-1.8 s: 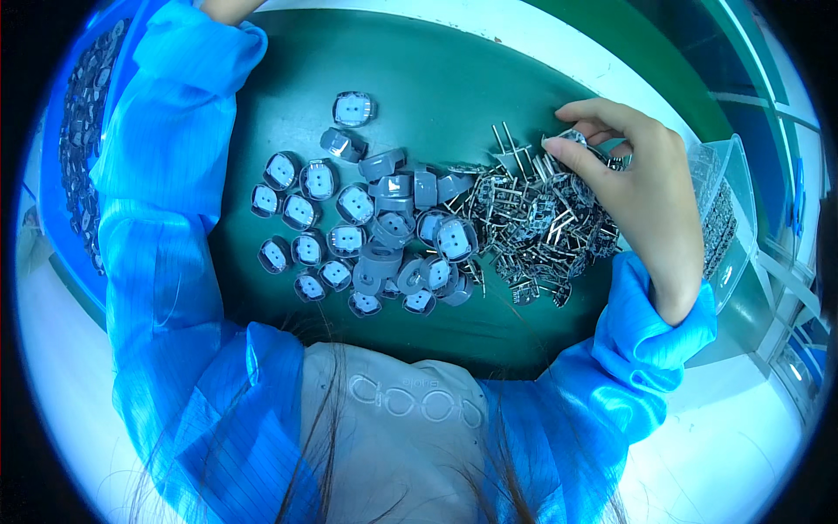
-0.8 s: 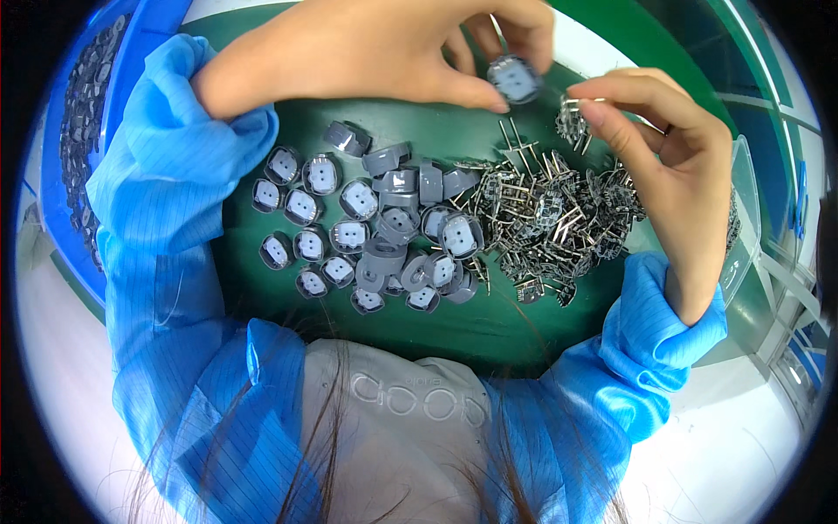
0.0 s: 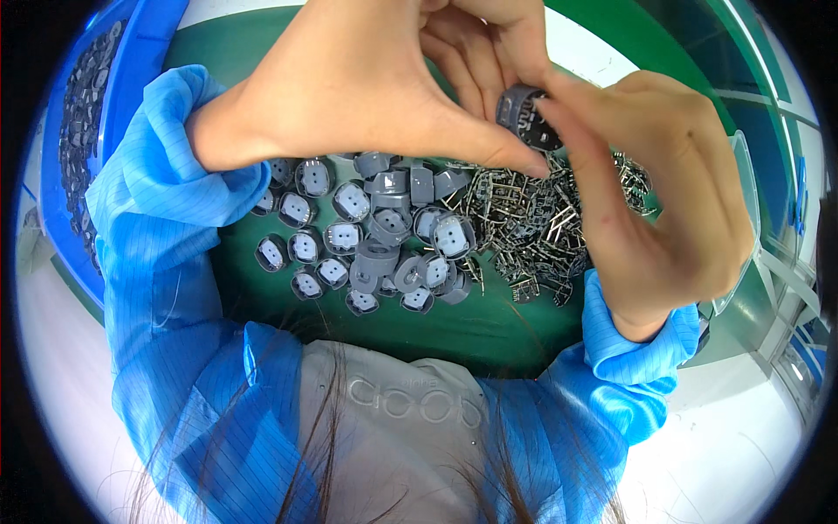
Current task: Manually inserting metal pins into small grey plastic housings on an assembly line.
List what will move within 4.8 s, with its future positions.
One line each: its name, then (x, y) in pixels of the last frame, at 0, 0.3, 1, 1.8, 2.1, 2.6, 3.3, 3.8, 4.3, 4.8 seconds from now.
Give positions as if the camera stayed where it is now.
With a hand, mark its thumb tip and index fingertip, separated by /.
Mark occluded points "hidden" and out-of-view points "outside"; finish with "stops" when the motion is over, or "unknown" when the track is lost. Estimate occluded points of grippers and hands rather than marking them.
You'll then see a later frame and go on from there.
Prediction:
grey plastic housing: (334, 144) (334, 144) (334, 144) (334, 144) (334, 144) (404, 130) (506, 91) (511, 88) (528, 103) hidden
black insert with metal pins: hidden hidden hidden hidden (510, 145) (548, 110) (528, 104) (532, 98) (553, 107) hidden
left hand: (503, 158)/(519, 107) (508, 174)/(520, 112) (493, 127)/(528, 84) outside (292, 137)/(355, 98) (354, 141)/(419, 119) (465, 108)/(501, 75) (475, 129)/(495, 76) (495, 139)/(507, 88) outside
right hand: (564, 117)/(569, 84) (567, 121)/(598, 55) (508, 115)/(495, 67) (507, 132)/(526, 80) (513, 146)/(514, 108) (539, 114)/(526, 79) (536, 88)/(540, 63) (561, 85)/(578, 61) (539, 113)/(527, 64) (585, 87)/(594, 43)

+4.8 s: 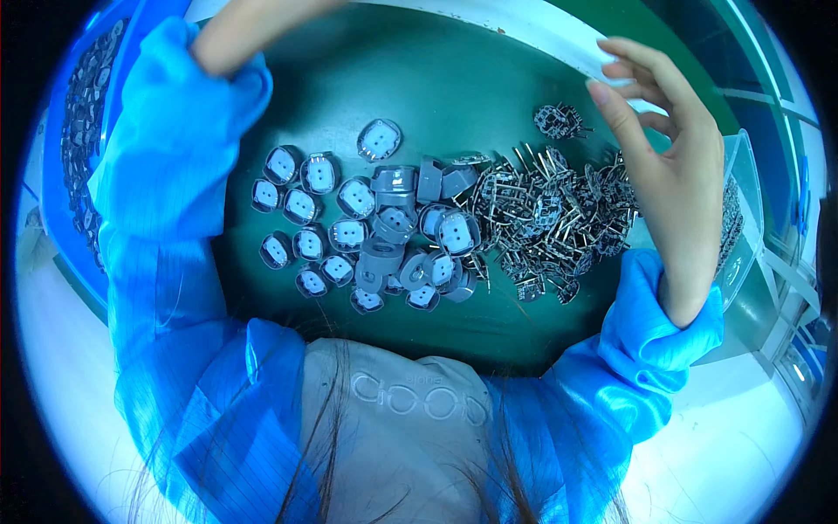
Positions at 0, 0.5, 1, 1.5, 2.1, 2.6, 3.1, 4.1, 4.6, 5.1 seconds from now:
grey plastic housing: (380, 139) (380, 139) (463, 66) (516, 77) (536, 96) (512, 125) (509, 190) (534, 102) (547, 117) (540, 175)
black insert with metal pins: (553, 121) (577, 95) (610, 61) (583, 102) (562, 120) (522, 136) (522, 200) (554, 109) (571, 130) (573, 190)
left hand: outside (354, 142)/(427, 131) (444, 101)/(489, 46) (494, 114)/(538, 61) (507, 147)/(542, 84) (488, 176)/(539, 111) (472, 232)/(515, 174) (509, 143)/(584, 85) (510, 200)/(593, 135) (493, 206)/(556, 159)
right hand: (592, 82)/(599, 36) (564, 108)/(571, 88) (576, 98)/(585, 62) (556, 99)/(554, 65) (579, 104)/(590, 80) (558, 127)/(563, 106) (546, 177)/(566, 159) (551, 107)/(523, 48) (588, 127)/(542, 60) (569, 198)/(503, 114)

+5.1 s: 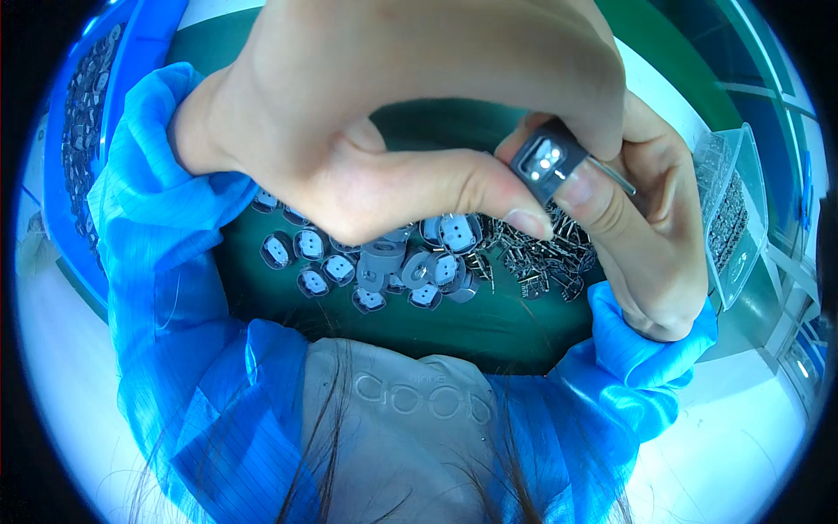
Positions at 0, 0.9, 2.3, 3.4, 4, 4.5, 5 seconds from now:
grey plastic housing: (549, 160) (572, 87) (578, 79) hidden (590, 226) (593, 207) (602, 233)
black insert with metal pins: (581, 173) (592, 98) (572, 63) (587, 135) (587, 150) (588, 136) hidden
left hand: (501, 194)/(564, 146) (524, 156)/(607, 79) (580, 169)/(607, 85) (595, 222)/(564, 164) (595, 244)/(534, 188) (593, 190)/(565, 158) (608, 146)/(563, 153)
right hand: (577, 180)/(512, 101) (609, 130)/(599, 44) (484, 139)/(630, 61) (479, 167)/(570, 113) (499, 144)/(565, 134) (469, 159)/(579, 132) (443, 259)/(557, 123)

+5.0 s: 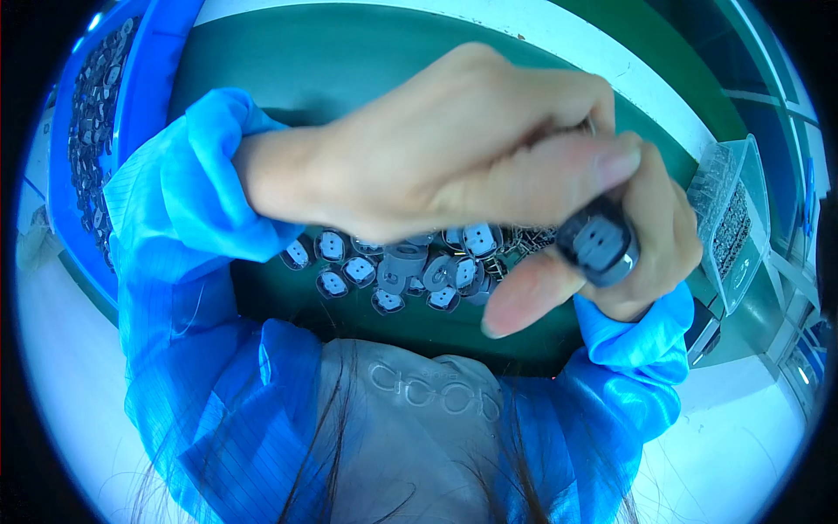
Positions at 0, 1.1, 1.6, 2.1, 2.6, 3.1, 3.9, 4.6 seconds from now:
grey plastic housing: (598, 245) (556, 84) (551, 86) (557, 101) (548, 120) (540, 131) hidden hidden
black insert with metal pins: hidden (412, 157) (412, 157) (412, 157) (412, 157) (426, 160) (446, 165) (575, 180)
black insert with metal pins: hidden hidden (620, 86) (574, 110) (566, 126) (571, 140) hidden hidden
grey plastic housing: hidden (296, 177) (296, 177) (296, 177) (296, 177) (296, 177) (296, 177) (449, 81)
left hand: (602, 171)/(563, 170) (523, 123)/(550, 67) (522, 129)/(560, 79) (518, 145)/(559, 93) (541, 167)/(560, 105) (503, 157)/(559, 118) (269, 181)/(320, 131) (438, 109)/(479, 44)
right hand: (454, 271)/(556, 142) (575, 133)/(605, 141) (622, 82)/(619, 52) (591, 99)/(608, 81) (571, 106)/(593, 69) (535, 133)/(518, 89) (464, 147)/(454, 133) (567, 160)/(564, 115)

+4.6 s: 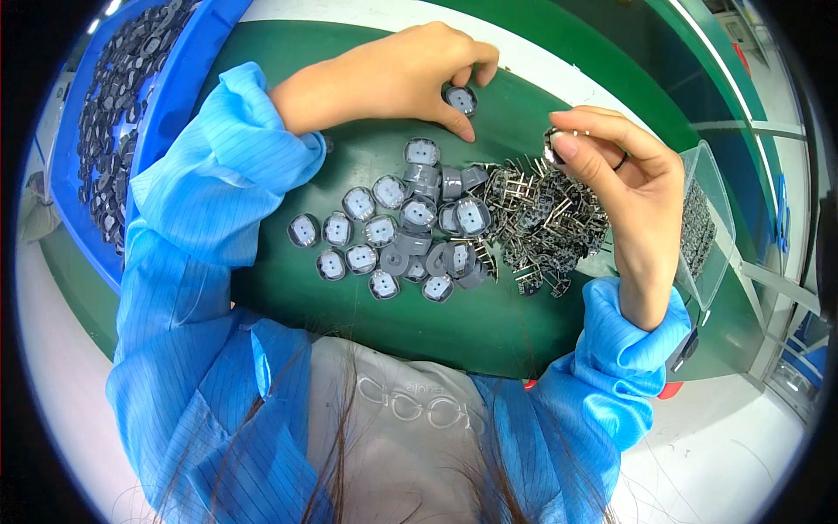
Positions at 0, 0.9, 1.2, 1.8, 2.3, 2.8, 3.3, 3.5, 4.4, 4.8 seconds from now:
black insert with metal pins: (557, 147) (537, 139) (520, 150) (529, 155) (549, 141) outside hidden hidden hidden hidden
grey plastic housing: (458, 100) (520, 135) (507, 146) (503, 152) (530, 133) outside hidden hidden hidden hidden
grey plastic housing: (422, 153) (422, 153) (422, 153) (422, 153) (422, 153) (422, 153) (426, 147) (422, 141) (515, 134) (551, 119)
black insert with metal pins: hidden hidden hidden hidden hidden hidden hidden (602, 151) (585, 160) (582, 131)
left hand: (445, 125)/(484, 75) (494, 159)/(522, 122) (482, 166)/(508, 127) (475, 165)/(523, 143) (500, 155)/(556, 126) (458, 5)/outside (389, 163)/(434, 150) (392, 147)/(432, 138) (498, 169)/(483, 138) (532, 141)/(567, 104)
right hand: (550, 146)/(548, 115) (542, 131)/(550, 115) (535, 137)/(544, 122) (501, 149)/(490, 132) (533, 136)/(518, 107) (590, 171)/(607, 177) (599, 162)/(605, 157) (605, 145)/(610, 142) (579, 154)/(586, 127) (578, 132)/(582, 111)

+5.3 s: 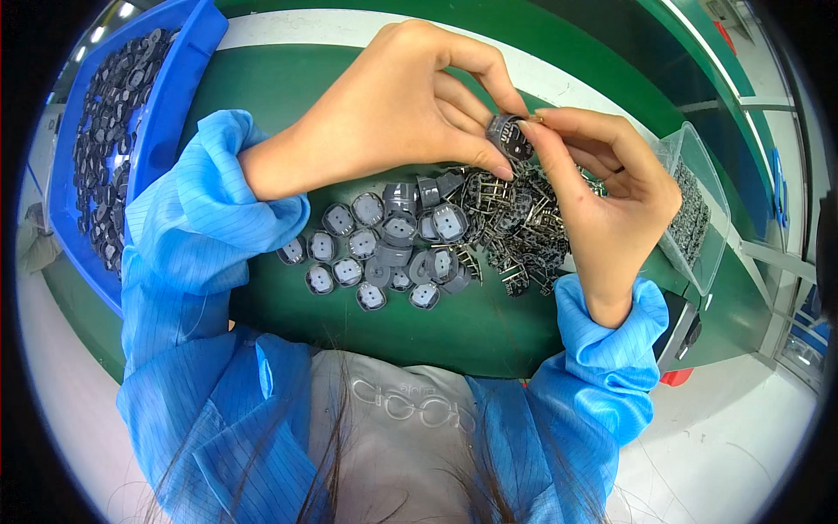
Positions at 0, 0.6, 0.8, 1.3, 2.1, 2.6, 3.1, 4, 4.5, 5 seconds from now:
grey plastic housing: (308, 166) (308, 166) (308, 166) (308, 166) (440, 101) (457, 140) (456, 151) hidden hidden hidden
black insert with metal pins: hidden hidden hidden hidden (511, 155) (494, 154) (474, 159) hidden hidden hidden
grey plastic housing: hidden hidden hidden (421, 195) (421, 195) (421, 195) (421, 195) (421, 195) (419, 186) (436, 119)
left hand: (494, 169)/(501, 121) (472, 152)/(502, 106) (481, 153)/(512, 120) outside (444, 124)/(469, 106) (467, 171)/(486, 136) (440, 177)/(454, 136) outside (408, 206)/(417, 169) (464, 165)/(470, 112)
right hand: (528, 131)/(544, 111) (494, 131)/(482, 117) (491, 136)/(480, 122) (581, 149)/(588, 144) (502, 165)/(495, 137) (501, 143)/(503, 116) (494, 145)/(493, 128) (512, 216)/(509, 179) (560, 198)/(545, 166) (535, 172)/(512, 142)

